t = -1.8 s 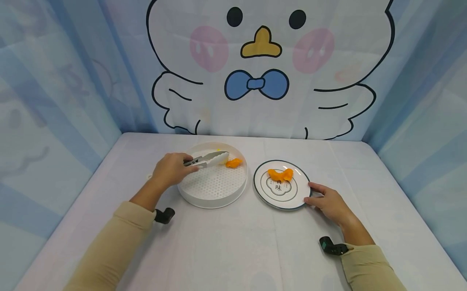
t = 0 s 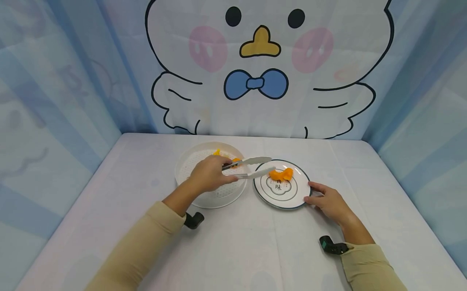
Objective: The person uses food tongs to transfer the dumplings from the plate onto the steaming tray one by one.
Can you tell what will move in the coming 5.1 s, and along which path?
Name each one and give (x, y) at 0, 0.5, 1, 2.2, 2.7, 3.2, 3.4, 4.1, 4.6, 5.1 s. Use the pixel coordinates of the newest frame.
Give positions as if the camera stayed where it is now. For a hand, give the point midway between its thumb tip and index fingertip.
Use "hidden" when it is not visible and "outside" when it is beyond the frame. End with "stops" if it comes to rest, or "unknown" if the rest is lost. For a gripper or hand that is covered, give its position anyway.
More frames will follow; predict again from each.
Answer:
white and metal food tongs: (242, 169) (251, 175) (254, 175) (254, 175) (256, 175) (255, 175) (256, 176) (256, 175) (251, 172) (233, 164)
orange dumpling: (276, 175) (276, 175) (276, 175) (276, 175) (276, 175) (274, 174) (275, 174) (273, 174) (272, 170) (255, 158)
left hand: (237, 170) (246, 176) (248, 177) (249, 177) (250, 177) (250, 178) (250, 177) (249, 179) (246, 175) (228, 166)

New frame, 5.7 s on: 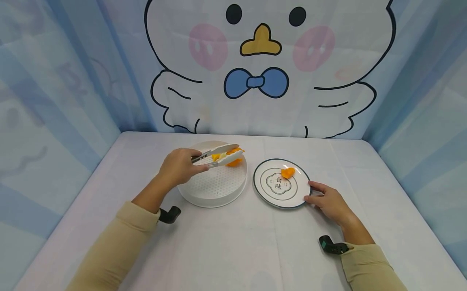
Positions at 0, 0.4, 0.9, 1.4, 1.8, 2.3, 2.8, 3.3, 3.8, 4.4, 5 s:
white and metal food tongs: (210, 159) (200, 160) (189, 160) (185, 160) (185, 160) (185, 157) (200, 157) (219, 160) (245, 166) (262, 175) (268, 176)
orange dumpling: (233, 151) (221, 151) (209, 150) (204, 150) stops
left hand: (206, 161) (196, 163) (186, 162) (182, 163) (181, 163) (181, 161) (196, 161) (217, 164) (240, 169) (259, 176) (263, 179)

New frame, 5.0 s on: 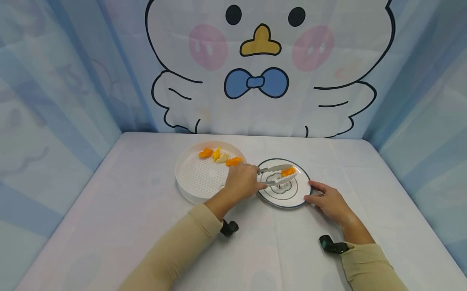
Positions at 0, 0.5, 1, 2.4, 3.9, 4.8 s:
white and metal food tongs: (269, 176) (268, 176) (269, 176) (213, 167) (215, 174) (199, 167)
orange dumpling: (288, 172) (288, 172) (290, 171) (241, 156) (237, 167) (236, 170)
left hand: (263, 179) (263, 181) (262, 179) (210, 170) (211, 177) (195, 170)

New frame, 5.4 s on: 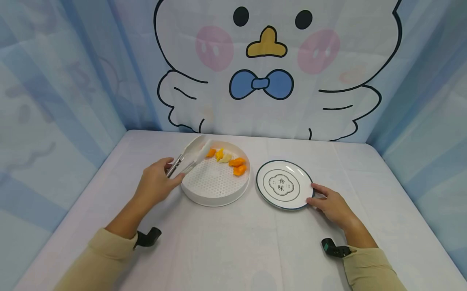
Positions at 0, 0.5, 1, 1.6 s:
white and metal food tongs: (182, 164) (168, 165) (159, 168) (158, 175)
left hand: (180, 167) (165, 167) (157, 170) (157, 176)

